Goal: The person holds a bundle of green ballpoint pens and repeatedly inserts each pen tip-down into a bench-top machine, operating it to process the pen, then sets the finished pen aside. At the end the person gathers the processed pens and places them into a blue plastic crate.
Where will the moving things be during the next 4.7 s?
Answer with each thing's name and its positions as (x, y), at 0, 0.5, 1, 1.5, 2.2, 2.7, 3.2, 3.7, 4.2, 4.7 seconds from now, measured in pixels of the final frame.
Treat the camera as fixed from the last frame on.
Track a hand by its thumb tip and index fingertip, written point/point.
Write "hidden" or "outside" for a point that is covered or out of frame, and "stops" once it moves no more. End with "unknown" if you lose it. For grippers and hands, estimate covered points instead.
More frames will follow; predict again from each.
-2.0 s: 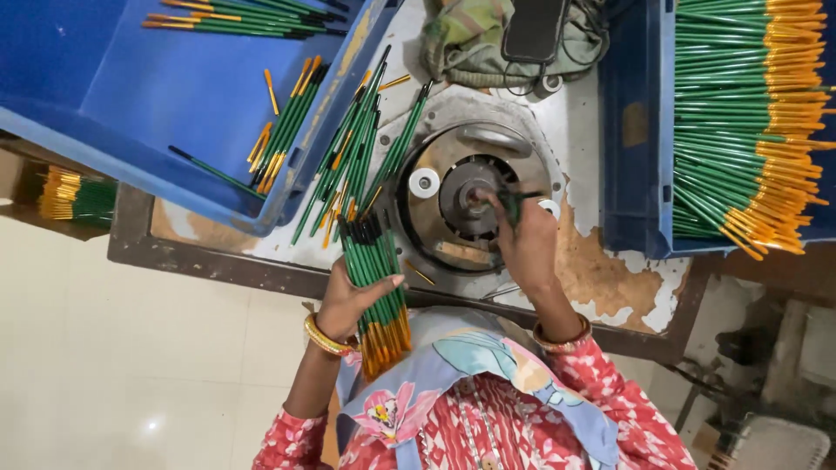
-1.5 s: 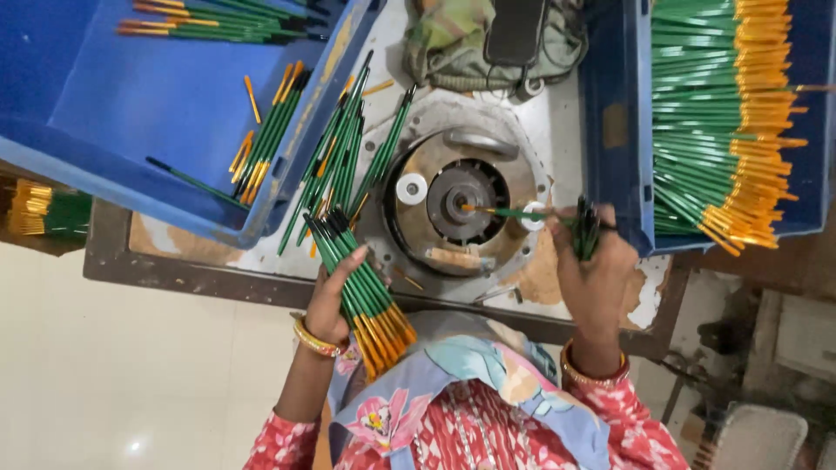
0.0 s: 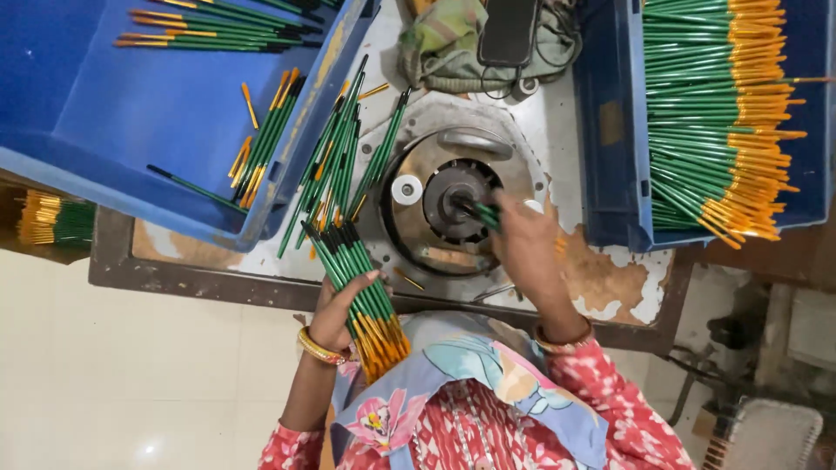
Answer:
large bundle of green brushes: (362, 295) (361, 293) (376, 295) (374, 292) (361, 286) (373, 292) (403, 295) (370, 290) (367, 285) (386, 294)
small bunch of green brushes: (487, 215) (476, 207) (481, 209) (489, 251) (478, 210) (505, 240) (463, 281) (505, 220) (481, 209) (456, 272)
left hand: (372, 276)/(369, 270) (378, 279)/(371, 269) (406, 299)/(394, 276) (404, 303)/(398, 274) (381, 272)/(371, 251) (401, 297)/(391, 284) (433, 320)/(434, 279) (383, 281)/(378, 269) (385, 274)/(378, 266) (408, 308)/(405, 265)
right hand: (497, 228)/(504, 200) (472, 218)/(480, 192) (478, 217)/(477, 187) (469, 267)/(476, 246) (477, 220)/(483, 190) (473, 243)/(480, 214) (444, 297)/(459, 282) (502, 235)/(513, 210) (477, 217)/(487, 196) (456, 289)/(459, 271)

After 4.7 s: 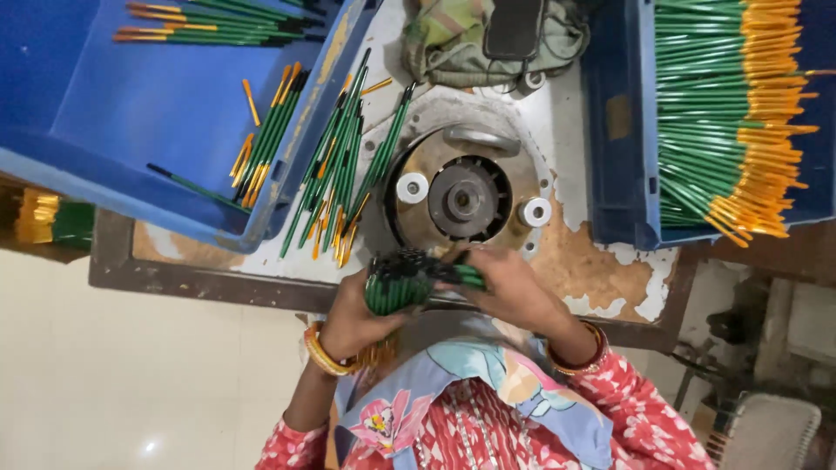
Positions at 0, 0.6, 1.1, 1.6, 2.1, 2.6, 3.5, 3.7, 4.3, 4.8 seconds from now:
large bundle of green brushes: (391, 295) (373, 278) (372, 298) (362, 286) (369, 286) (386, 294) (371, 282) (370, 295) (375, 289) (376, 285)
small bunch of green brushes: (461, 274) (486, 211) (493, 218) (595, 231) (485, 215) (452, 278) (483, 213) (483, 209) (532, 224) (484, 214)
left hand: (413, 310)/(410, 267) (384, 259)/(382, 257) (395, 291)/(390, 278) (375, 264)/(368, 254) (382, 272)/(377, 252) (410, 306)/(408, 280) (383, 269)/(376, 255) (388, 284)/(384, 272) (391, 281)/(386, 259) (390, 270)/(382, 259)
right hand: (461, 292)/(465, 273) (491, 231)/(490, 200) (483, 222)/(493, 201) (552, 212)/(572, 208) (490, 225)/(495, 197) (461, 280)/(461, 249) (482, 222)/(490, 198) (484, 224)/(493, 191) (519, 230)/(531, 209) (479, 221)/(491, 198)

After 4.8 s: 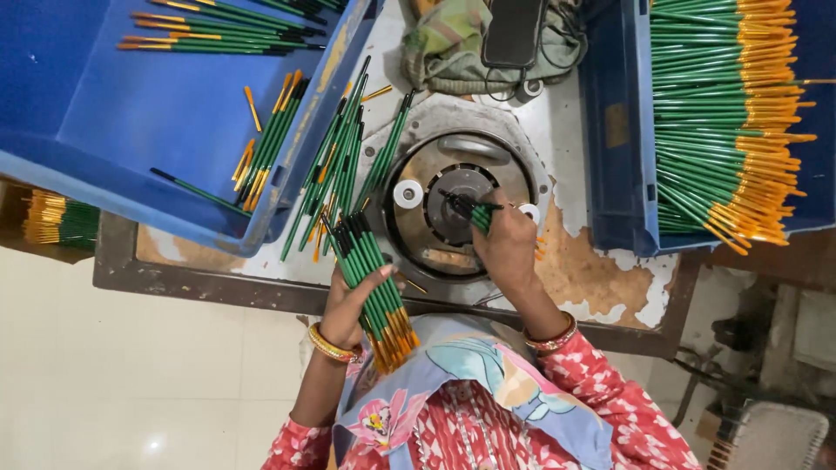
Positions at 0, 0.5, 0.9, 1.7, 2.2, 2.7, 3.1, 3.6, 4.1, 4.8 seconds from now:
large bundle of green brushes: (372, 287) (392, 296) (365, 288) (371, 301) (370, 291) (365, 285) (380, 299) (378, 288) (371, 289) (372, 299)
small bunch of green brushes: (478, 214) (438, 289) (521, 227) (489, 225) (546, 233) (478, 215) (481, 262) (491, 218) (477, 217) (501, 228)
left hand: (385, 272)/(378, 261) (411, 321)/(412, 285) (378, 269)/(374, 256) (392, 301)/(389, 276) (385, 286)/(379, 260) (381, 268)/(373, 260) (411, 315)/(399, 301) (391, 284)/(386, 270) (386, 279)/(384, 266) (385, 282)/(380, 259)
right hand: (474, 221)/(485, 198) (441, 305)/(433, 261) (515, 224)/(531, 207) (476, 230)/(482, 210) (527, 206)/(549, 202) (477, 222)/(485, 197) (473, 239)/(483, 225) (498, 236)/(503, 202) (478, 225)/(483, 201) (490, 227)/(506, 195)

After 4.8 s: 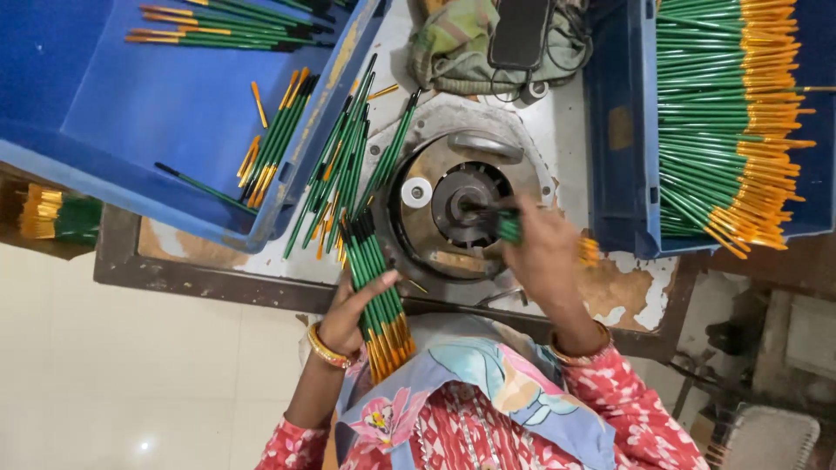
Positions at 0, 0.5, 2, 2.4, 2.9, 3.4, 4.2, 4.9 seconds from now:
large bundle of green brushes: (376, 295) (377, 282) (376, 281) (361, 277) (359, 281) (392, 283) (371, 273) (378, 281)
small bunch of green brushes: (507, 226) (479, 213) (486, 211) (570, 239) (708, 173) hidden hidden hidden
small bunch of green brushes: hidden hidden hidden hidden hidden (472, 261) (494, 201) (532, 238)
left hand: (390, 278)/(384, 255) (386, 266)/(384, 253) (393, 279)/(384, 259) (376, 275)/(370, 251) (371, 272)/(367, 261) (418, 293)/(412, 271) (386, 266)/(379, 252) (404, 285)/(396, 261)
right hand: (495, 225)/(513, 193) (476, 220)/(486, 195) (484, 221)/(493, 193) (566, 234)/(579, 204) (662, 155)/(663, 142) (498, 248)/(493, 245) (485, 201)/(493, 201) (525, 247)/(522, 241)

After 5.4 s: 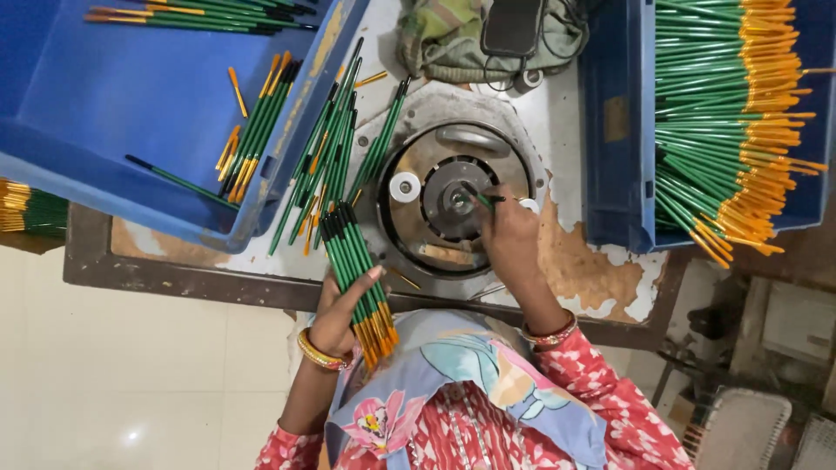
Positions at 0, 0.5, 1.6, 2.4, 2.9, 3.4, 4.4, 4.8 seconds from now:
large bundle of green brushes: (358, 279) (367, 293) (364, 290) (359, 276) (361, 292) (365, 284) (319, 305) (384, 308)
small bunch of green brushes: (483, 200) (464, 259) (492, 200) (481, 201) (483, 207) (516, 216) (594, 178) (447, 300)
green brush handle without tip: hidden hidden hidden hidden hidden hidden (565, 230) (528, 184)
left hand: (376, 274)/(366, 264) (396, 310)/(390, 289) (384, 288)/(381, 271) (374, 275)/(368, 264) (379, 287)/(378, 271) (387, 281)/(380, 261) (341, 299)/(341, 289) (411, 336)/(403, 317)
right hand: (476, 208)/(482, 197) (455, 240)/(457, 226) (482, 204)/(490, 198) (491, 220)/(487, 192) (473, 223)/(468, 199) (534, 210)/(542, 198) (576, 178)/(590, 180) (441, 318)/(447, 289)

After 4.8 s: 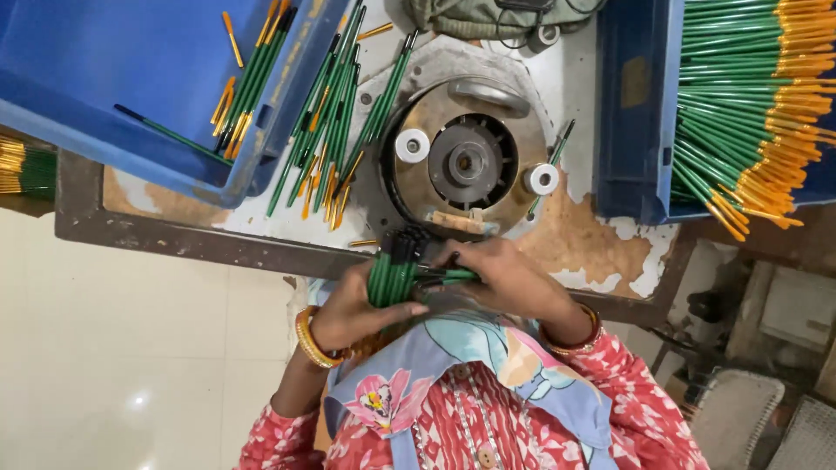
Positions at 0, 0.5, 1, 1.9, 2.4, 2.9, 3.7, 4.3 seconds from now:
large bundle of green brushes: (389, 281) (342, 306) (352, 257) (362, 257) (359, 260) (388, 267) (359, 254) (371, 255)
small bunch of green brushes: (455, 274) (567, 209) (492, 178) (494, 182) (487, 180) (483, 254) (488, 183) (569, 227)
left hand: (416, 309)/(408, 291) (366, 307)/(373, 287) (365, 243)/(356, 242) (384, 260)/(379, 239) (383, 257)/(378, 242) (414, 283)/(411, 254) (377, 252)/(372, 237) (397, 257)/(392, 245)
right hand: (447, 292)/(455, 263) (545, 204)/(561, 194) (486, 183)/(494, 171) (504, 195)/(508, 173) (484, 188)/(493, 166) (462, 263)/(464, 248) (488, 191)/(499, 162) (497, 240)/(496, 219)

